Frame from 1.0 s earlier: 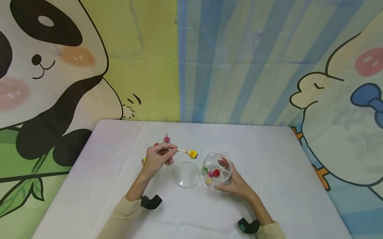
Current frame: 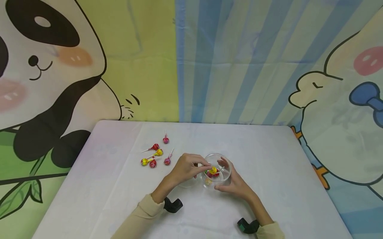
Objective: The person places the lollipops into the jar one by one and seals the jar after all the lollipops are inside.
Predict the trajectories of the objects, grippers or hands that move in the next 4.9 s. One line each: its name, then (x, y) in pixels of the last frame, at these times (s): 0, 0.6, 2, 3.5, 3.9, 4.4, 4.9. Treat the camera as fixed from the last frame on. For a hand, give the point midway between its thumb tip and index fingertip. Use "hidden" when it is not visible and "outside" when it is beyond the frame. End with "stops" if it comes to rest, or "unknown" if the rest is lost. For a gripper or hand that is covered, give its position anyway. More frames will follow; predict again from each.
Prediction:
yellow lollipop: (214, 170) (219, 172) (215, 179) stops
red lollipop: (155, 147) (155, 147) (155, 147) (155, 147) (154, 146) (154, 144) (183, 147)
left hand: (209, 169) (214, 168) (201, 172) (142, 151) (140, 148) (141, 144) (167, 142)

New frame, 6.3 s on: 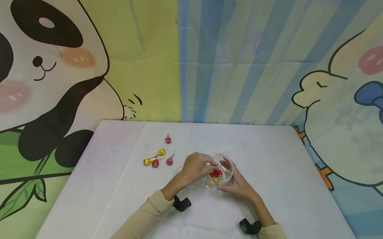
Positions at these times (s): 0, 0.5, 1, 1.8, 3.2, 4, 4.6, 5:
left hand: (216, 168) (216, 170) (218, 171) (206, 175) (165, 188) (161, 158) (159, 157) (157, 157)

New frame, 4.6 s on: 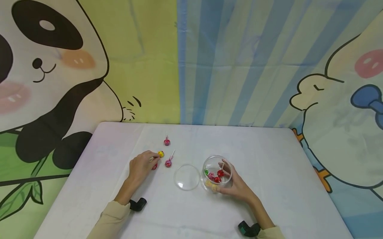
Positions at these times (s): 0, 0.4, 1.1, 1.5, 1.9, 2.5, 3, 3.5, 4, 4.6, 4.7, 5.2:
yellow lollipop: hidden (152, 167) (193, 161) (214, 171) (219, 178) stops
left hand: (157, 159) (155, 159) (188, 160) (208, 168) (216, 172) (214, 174) (213, 174) (181, 184) (163, 191) (159, 189) (155, 183) (148, 160)

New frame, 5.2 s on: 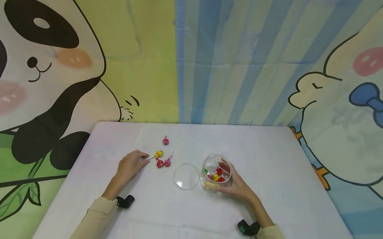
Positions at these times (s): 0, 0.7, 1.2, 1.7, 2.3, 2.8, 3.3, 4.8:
yellow lollipop: (159, 154) (165, 149) (188, 156) (213, 168) (218, 177) stops
left hand: (146, 160) (151, 154) (176, 152) (206, 162) (215, 171) (215, 171) (215, 170) (154, 155)

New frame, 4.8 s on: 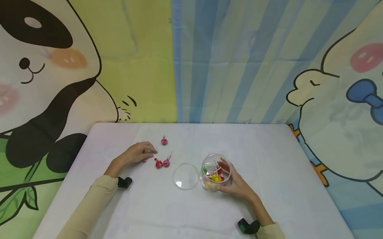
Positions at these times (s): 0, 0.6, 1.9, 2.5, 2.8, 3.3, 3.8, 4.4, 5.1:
red lollipop: (159, 164) (158, 164) (210, 165) (215, 169) (216, 169) (214, 171) (211, 172) stops
left hand: (153, 156) (147, 159) (202, 160) (214, 167) (215, 167) (216, 169) (215, 167) (181, 137) (161, 133)

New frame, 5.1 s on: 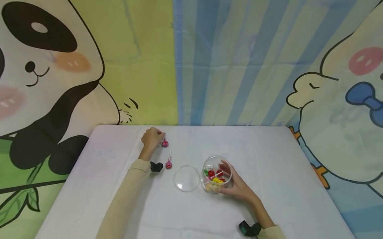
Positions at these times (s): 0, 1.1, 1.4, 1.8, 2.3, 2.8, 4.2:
pink lollipop: (165, 143) (165, 150) (162, 155) (169, 151) (197, 162) (217, 168) (219, 175)
left hand: (162, 135) (159, 146) (153, 157) (157, 153) (183, 164) (207, 169) (205, 172)

